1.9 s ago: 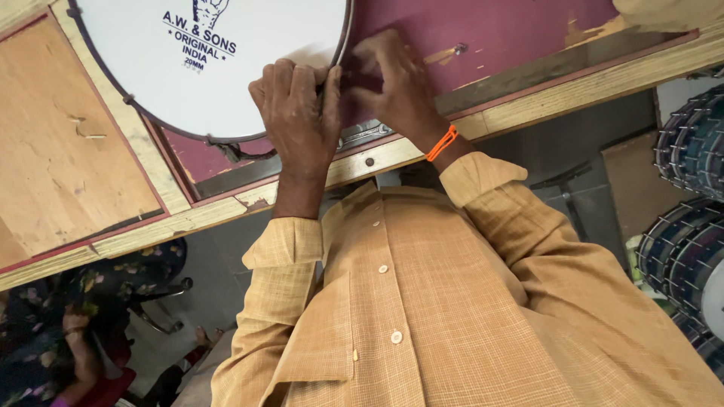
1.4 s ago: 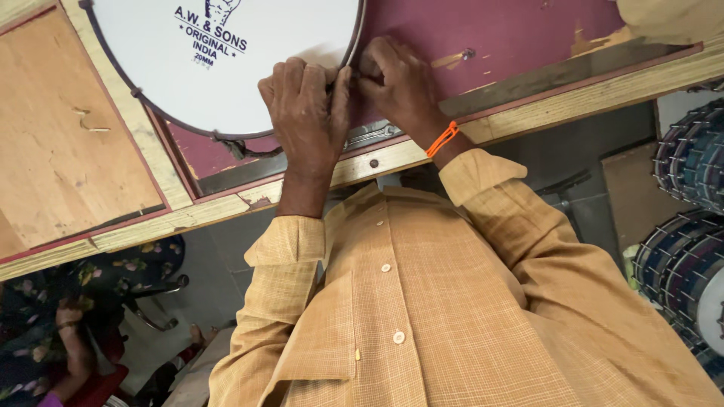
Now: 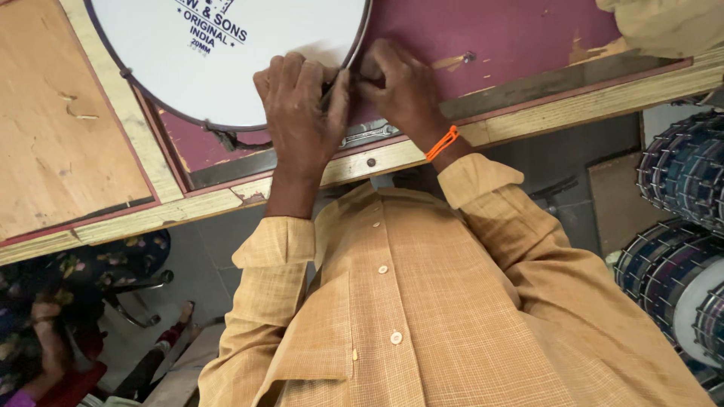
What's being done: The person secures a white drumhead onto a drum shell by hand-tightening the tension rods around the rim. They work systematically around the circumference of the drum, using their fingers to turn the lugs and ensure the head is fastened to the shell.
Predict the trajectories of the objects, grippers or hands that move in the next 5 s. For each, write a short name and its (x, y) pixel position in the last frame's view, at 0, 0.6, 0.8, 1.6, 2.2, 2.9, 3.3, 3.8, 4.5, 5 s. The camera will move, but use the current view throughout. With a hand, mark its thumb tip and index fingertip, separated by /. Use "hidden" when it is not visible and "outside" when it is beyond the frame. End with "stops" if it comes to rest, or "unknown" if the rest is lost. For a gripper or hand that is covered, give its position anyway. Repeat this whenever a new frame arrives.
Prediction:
drum with white printed drumhead: (228, 43) (230, 48) (231, 47) (235, 51) (233, 20) (238, 15) (243, 20) (242, 13) (241, 26) (237, 26)
metal tension rod: (354, 77) (350, 76) (351, 76) (317, 109) hidden hidden hidden hidden hidden hidden
metal tension rod: hidden hidden hidden hidden hidden hidden (391, 40) (391, 24) outside (378, 6)
left hand: (346, 70)/(331, 79) (341, 81)/(331, 75) (342, 82)/(331, 74) (223, 100)/(209, 87) (335, 105)/(320, 86) (272, 142)/(260, 137) (285, 134)/(289, 112) (367, 72)/(371, 47) (359, 84)/(359, 66) (368, 2)/(355, 9)
right hand: (356, 80)/(374, 66) (358, 79)/(365, 65) (360, 77)/(375, 68) (338, 123)/(340, 106) outside (442, 12)/outside (385, 39)/(388, 32) (391, 13)/outside (400, 1)/outside (386, 8)/(391, 7)

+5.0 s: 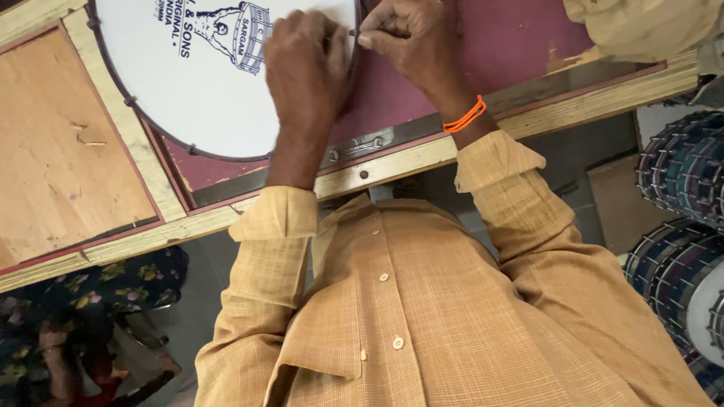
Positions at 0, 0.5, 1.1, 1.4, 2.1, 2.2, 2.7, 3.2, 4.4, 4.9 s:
drum with white printed drumhead: (224, 59) (227, 53) (235, 39) (235, 42) (234, 40) (235, 39) (233, 35) (235, 34) (233, 43) (231, 45)
metal tension rod: (354, 33) (360, 34) (365, 57) stops
left hand: (342, 30)/(332, 37) (365, 42)/(350, 22) (357, 65)/(353, 38) (357, 65)/(355, 34) (356, 64)/(356, 36) (359, 63)/(357, 35) (358, 67)/(355, 37) (360, 63)/(356, 33) stops
right hand: (361, 35)/(366, 33) (394, 39)/(369, 24) (372, 68)/(387, 45) (376, 75)/(385, 34) (379, 76)/(389, 30) (375, 62)/(385, 39) (372, 59)/(372, 42) (377, 71)/(388, 37) (373, 58)/(382, 39) (371, 58)/(377, 42)

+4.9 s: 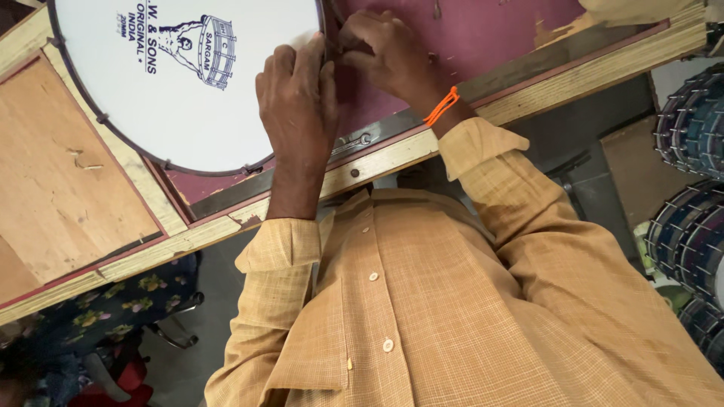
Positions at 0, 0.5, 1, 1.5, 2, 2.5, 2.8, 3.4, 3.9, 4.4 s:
drum with white printed drumhead: (189, 66) (191, 67) (190, 64) (194, 64) (191, 79) (197, 104) (197, 105) (196, 102) (194, 100) (195, 96)
metal tension rod: (437, 8) (437, 8) (437, 8) (437, 8) (394, 64) (353, 118) (342, 107) (332, 106) (336, 105) (332, 94)
left hand: (329, 63)/(317, 32) (330, 31)/(303, 53) (329, 29)/(308, 47) (336, 35)/(313, 51) (281, 162)/(266, 153) (303, 131)/(291, 126) (303, 131)/(292, 128) (304, 128)/(293, 127) (304, 128)/(292, 128) (309, 121)/(295, 123)
right hand: (344, 55)/(347, 38) (345, 59)/(356, 46) (349, 58)/(356, 32) (342, 62)/(351, 46) (430, 4)/(443, 0) (357, 134)/(361, 121) (344, 118)/(346, 110) (340, 114)/(343, 114) (345, 126)/(338, 105) (330, 104)/(338, 90)

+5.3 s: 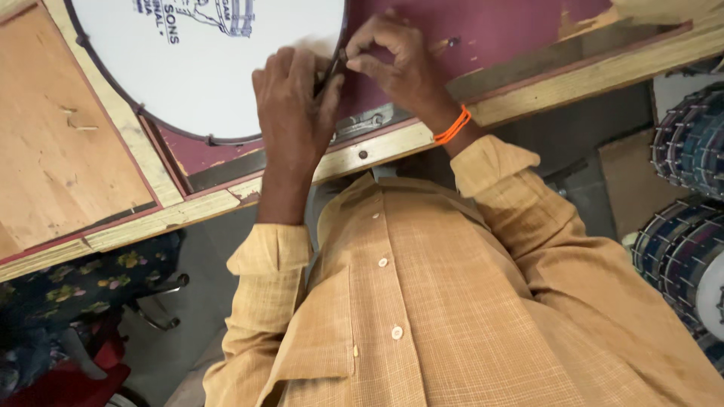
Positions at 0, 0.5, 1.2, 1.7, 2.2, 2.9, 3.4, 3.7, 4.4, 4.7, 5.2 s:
metal tension rod: (344, 57) (350, 57) (352, 72) (348, 72) (349, 70) (343, 67) (342, 73) (346, 77) (347, 71) stops
left hand: (336, 76)/(319, 77) (344, 66)/(348, 57) (338, 71)/(336, 60) (340, 67)/(336, 59) (339, 64)/(336, 57) (337, 71)/(319, 68) (336, 70)/(316, 91) (337, 65)/(314, 79) stops
right hand: (349, 63)/(358, 60) (350, 62)/(360, 44) (350, 71)/(364, 62) (348, 73)/(366, 62) (345, 70)/(361, 64) (349, 64)/(357, 61) (346, 73)/(354, 71) (343, 76)/(359, 60) stops

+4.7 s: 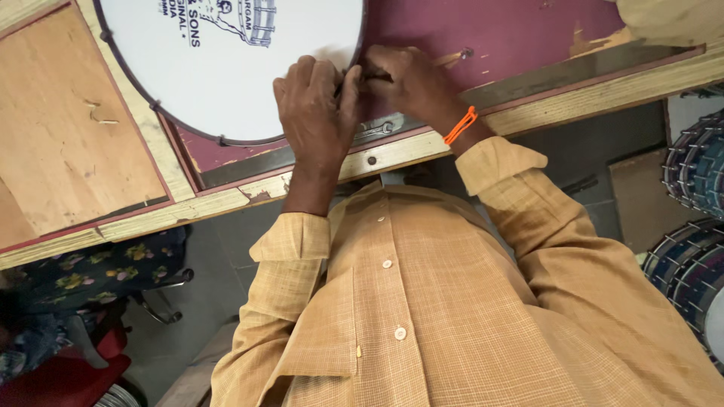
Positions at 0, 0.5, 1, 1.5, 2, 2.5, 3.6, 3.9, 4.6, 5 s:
drum with white printed drumhead: (232, 51) (230, 41) (231, 45) (238, 58) (240, 54) (255, 27) (236, 20) (248, 58) (222, 37) (216, 65)
left hand: (358, 68)/(337, 86) (352, 67)/(333, 86) (350, 71)/(332, 88) (349, 74)/(331, 85) (348, 71)/(330, 80) (370, 70)/(351, 58) (345, 109)/(331, 97) (330, 108)/(318, 87) (320, 123)/(308, 106) (235, 140)/(231, 132)
right hand: (360, 81)/(376, 68) (360, 85)/(378, 69) (358, 80)/(378, 68) (359, 78)/(374, 69) (358, 79)/(367, 68) (390, 69)/(393, 69) (378, 99)/(381, 93) (365, 107)/(369, 105) (359, 121)/(362, 119) (393, 205)/(396, 195)

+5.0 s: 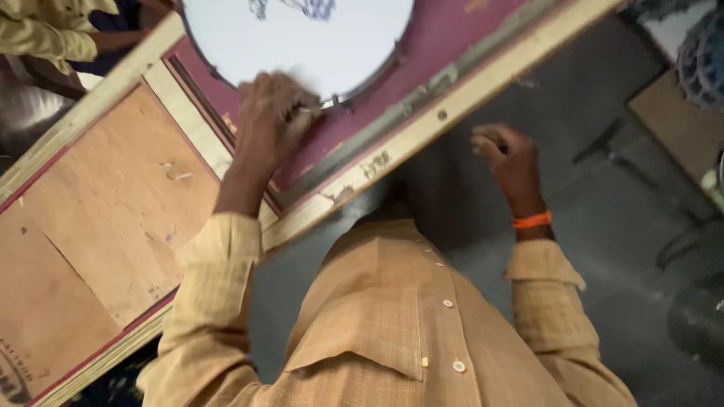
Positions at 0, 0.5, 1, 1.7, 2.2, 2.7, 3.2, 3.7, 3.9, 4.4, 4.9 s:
drum with white printed drumhead: (297, 36) (290, 51) (269, 36) (267, 25) (262, 20) (273, 0) (270, 7) (268, 13) (270, 18) (290, 45) (264, 45)
metal tension rod: (343, 104) (355, 108) (362, 102) (365, 101) (371, 97) (372, 98) (373, 99) (377, 96) (380, 95) hidden hidden
left hand: (321, 111)/(316, 104) (352, 99)/(325, 102) (361, 89)/(332, 94) (364, 81)/(337, 87) (360, 81)/(338, 81) (362, 80)/(340, 81) (361, 78)/(341, 79) (359, 77)/(340, 77) (360, 80)/(343, 78) (306, 101)/(301, 85) (333, 112)/(333, 89)
right hand: (478, 138)/(476, 131) (353, 126)/(378, 108) (357, 109)/(367, 100) (360, 104)/(372, 99) (366, 104)/(372, 91) (359, 102)/(373, 84) (361, 97)/(375, 78) (364, 91)/(375, 97) (366, 98)/(375, 100) (394, 96)/(402, 78) (349, 113)/(360, 107)

